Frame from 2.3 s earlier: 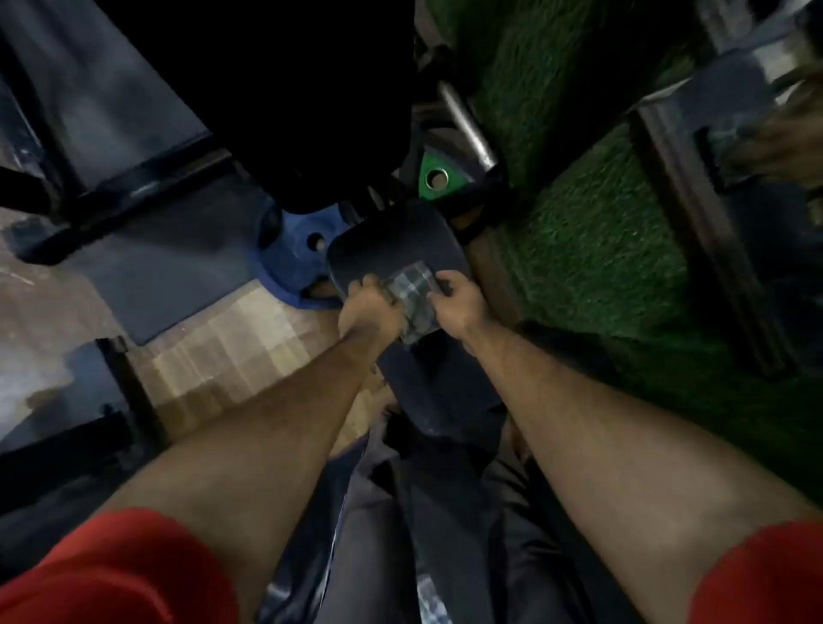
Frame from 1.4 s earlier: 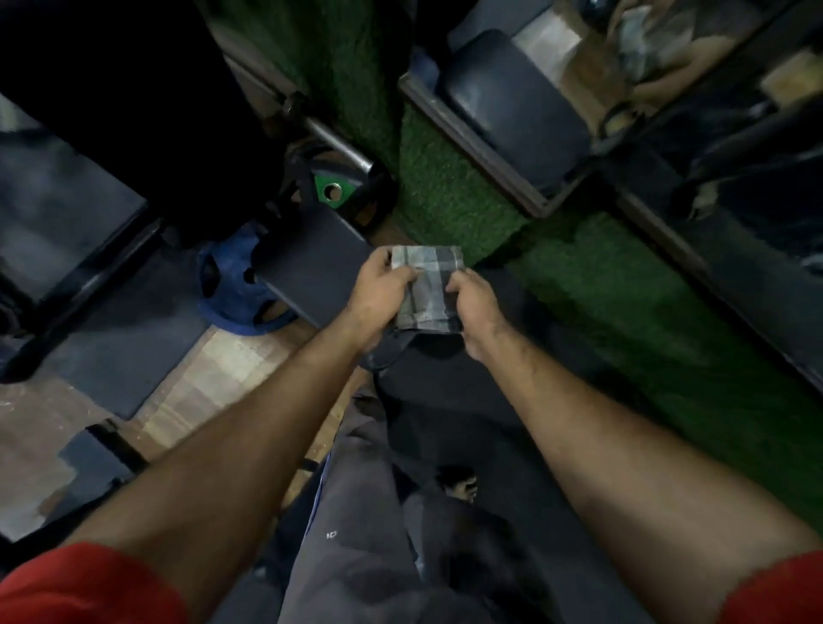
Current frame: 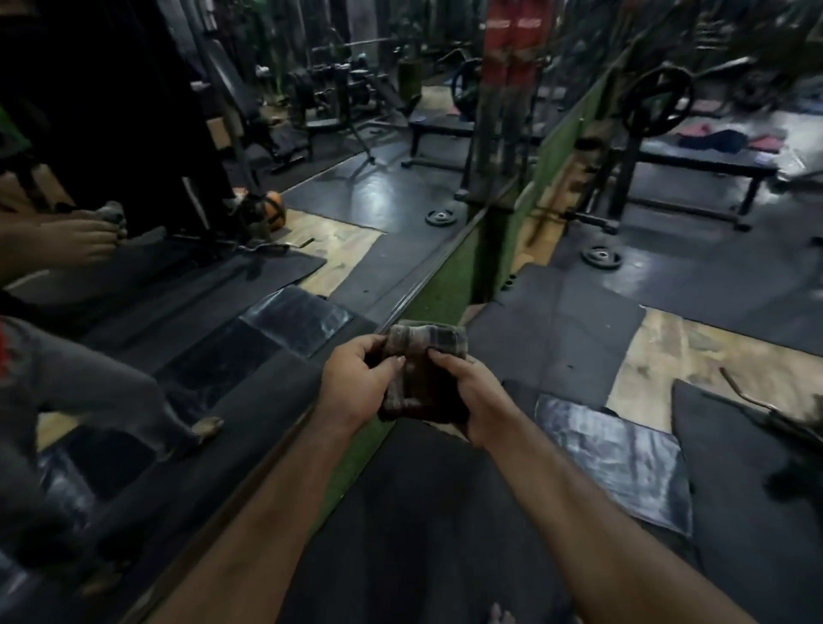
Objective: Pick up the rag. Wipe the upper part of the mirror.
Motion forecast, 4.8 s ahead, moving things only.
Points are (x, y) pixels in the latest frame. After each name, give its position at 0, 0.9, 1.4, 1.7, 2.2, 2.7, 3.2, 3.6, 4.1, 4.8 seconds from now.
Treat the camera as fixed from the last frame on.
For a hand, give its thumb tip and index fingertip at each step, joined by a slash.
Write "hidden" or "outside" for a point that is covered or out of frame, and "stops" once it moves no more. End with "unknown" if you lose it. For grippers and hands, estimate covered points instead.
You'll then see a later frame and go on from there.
grey checkered rag: (423, 371) (517, 161) (537, 82) (557, 16) outside outside outside outside outside outside
left hand: (398, 361)/(400, 349) (503, 144)/(505, 144) (520, 67)/(527, 64) (539, 11)/(540, 4) outside outside outside outside outside outside
right hand: (426, 358)/(415, 357) (520, 155)/(511, 153) (542, 77)/(536, 72) (557, 11)/(556, 1) outside outside outside outside outside outside

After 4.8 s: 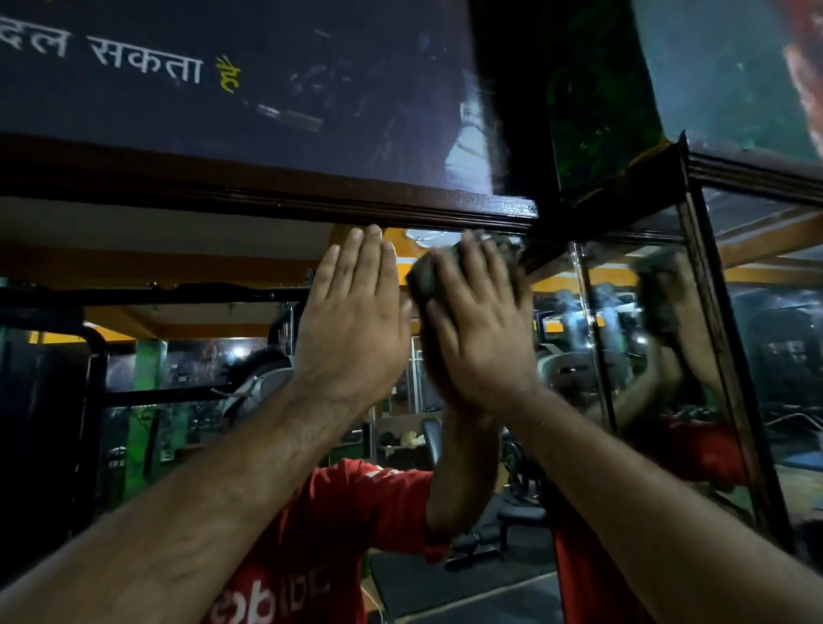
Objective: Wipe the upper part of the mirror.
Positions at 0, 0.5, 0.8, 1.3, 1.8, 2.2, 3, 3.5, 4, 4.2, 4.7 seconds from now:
grey checkered rag: (460, 279) (473, 255) (450, 261) (380, 279) (392, 259) (318, 258) (292, 249) (203, 263) (242, 250) (225, 247) (138, 271)
left hand: (405, 292)/(380, 234) (342, 286)/(332, 229) (345, 290)/(324, 231) (296, 295)/(278, 231) (250, 294)/(249, 235) (202, 289)/(188, 222) (134, 299)/(123, 227) (107, 296)/(123, 232) (102, 299)/(101, 227) (66, 292)/(58, 220) (12, 302)/outside
right hand: (437, 297)/(444, 243) (445, 263)/(464, 212) (440, 281)/(446, 215) (348, 310)/(365, 237) (355, 266)/(379, 219) (276, 287)/(303, 222) (245, 265)/(286, 204) (159, 312)/(178, 237) (178, 278)/(216, 211) (180, 280)/(202, 207) (86, 323)/(115, 242)

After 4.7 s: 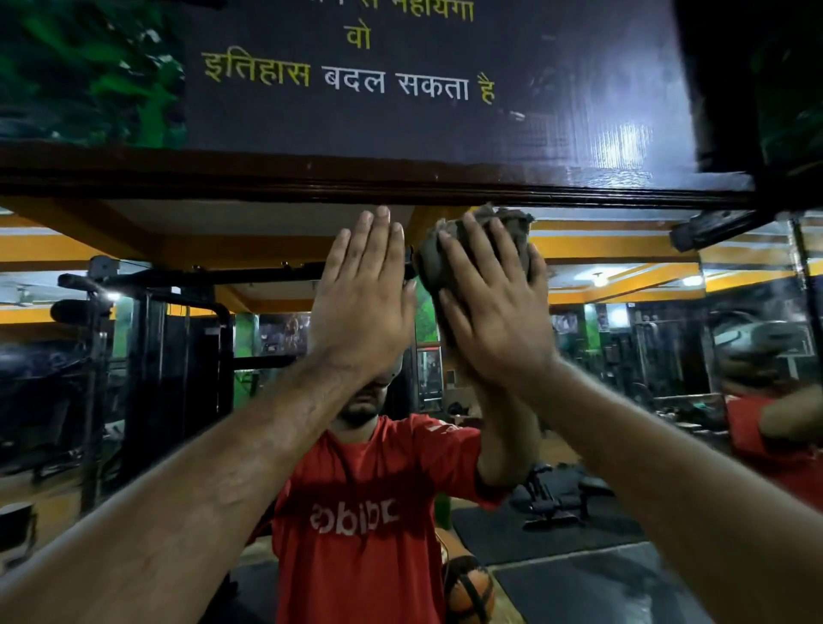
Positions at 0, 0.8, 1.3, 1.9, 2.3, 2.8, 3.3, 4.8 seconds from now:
grey checkered rag: (472, 252) (441, 230) (371, 269) (311, 243) (342, 242) (264, 270) (249, 235) (170, 229)
left hand: (410, 275)/(388, 217) (308, 266)/(295, 209) (263, 290)/(248, 228) (232, 278)/(219, 220) (226, 277)/(219, 221) (196, 292)/(181, 230) (136, 271)/(117, 208) outside
right hand: (442, 290)/(448, 231) (401, 246)/(423, 193) (352, 310)/(354, 247) (290, 282)/(289, 219) (301, 268)/(323, 209) (237, 320)/(231, 257) (199, 262)/(228, 198) (120, 252)/(158, 191)

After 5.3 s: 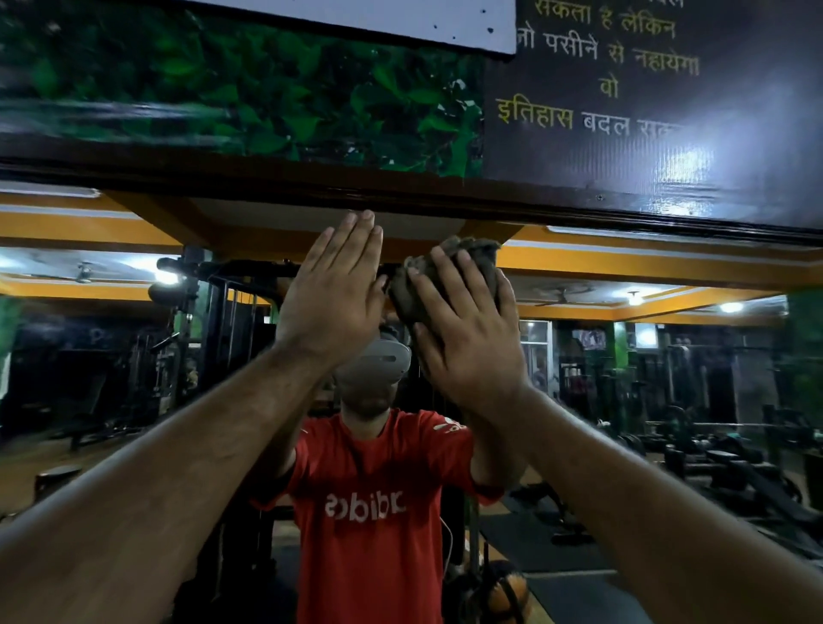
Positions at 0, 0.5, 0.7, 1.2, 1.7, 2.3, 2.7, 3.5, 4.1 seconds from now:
grey checkered rag: (445, 282) (443, 239) (418, 251) (381, 242) (362, 234) (296, 230) (300, 230) (188, 241) (109, 228)
left hand: (381, 272)/(370, 222) (347, 255)/(345, 202) (341, 265)/(332, 216) (276, 265)/(270, 215) (266, 265)/(272, 216) (218, 266)/(213, 215) (185, 260)/(172, 206) (97, 249)/(95, 191) outside
right hand: (417, 322)/(419, 269) (406, 262)/(420, 211) (401, 288)/(404, 233) (339, 264)/(364, 214) (331, 254)/(356, 206) (271, 263)/(278, 208) (260, 261)/(278, 206) (164, 281)/(174, 225) (70, 264)/(100, 207)

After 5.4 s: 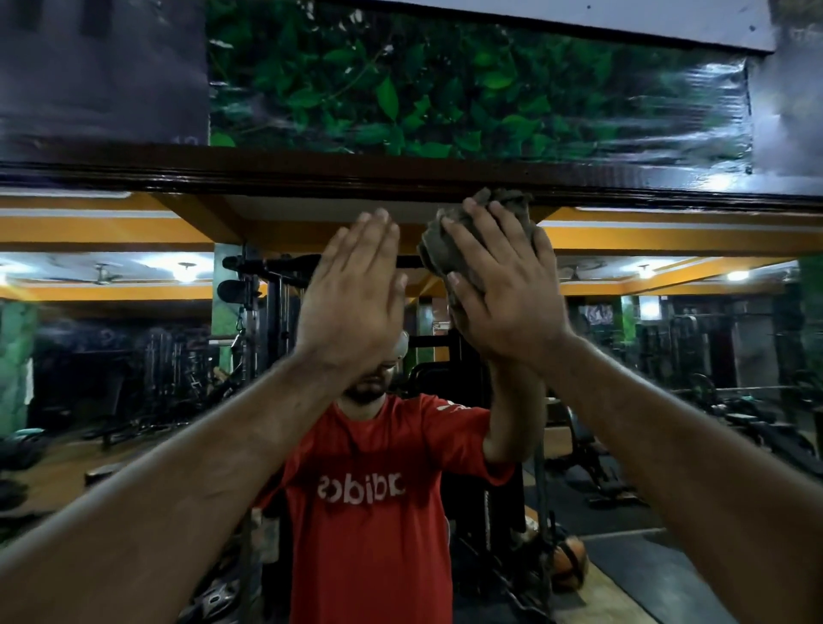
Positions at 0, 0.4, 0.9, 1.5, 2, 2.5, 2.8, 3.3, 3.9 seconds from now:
grey checkered rag: (476, 239) (491, 227) (398, 237) (307, 240) (328, 226) (213, 224) (208, 225) (149, 233) (68, 228)
left hand: (397, 268)/(383, 216) (367, 258)/(348, 206) (318, 254)/(309, 199) (234, 268)/(232, 213) (171, 271)/(151, 207) (100, 255)/(91, 194) (100, 260)/(93, 202) (44, 266)/(28, 200) outside
right hand: (456, 270)/(458, 216) (456, 248)/(478, 194) (369, 274)/(375, 215) (273, 275)/(282, 214) (284, 237)/(324, 184) (189, 258)/(195, 194) (180, 260)/(186, 197) (115, 276)/(114, 206) (31, 272)/(39, 202)

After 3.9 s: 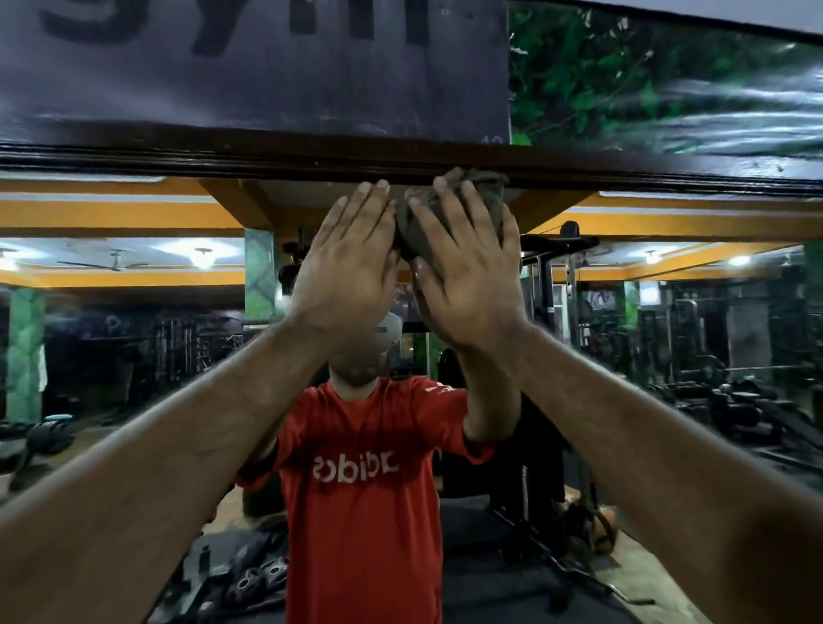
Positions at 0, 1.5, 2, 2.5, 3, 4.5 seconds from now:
grey checkered rag: (451, 220) (381, 216) (319, 210) (240, 217) (237, 207) (65, 208)
left hand: (392, 245)/(386, 196) (263, 251)/(249, 194) (233, 248)/(218, 193) (152, 247)/(156, 188) (57, 257)/(44, 189) outside
right hand: (418, 257)/(419, 197) (335, 238)/(357, 180) (300, 252)/(296, 186) (211, 263)/(217, 195) (193, 227)/(224, 167) (36, 234)/(51, 169)

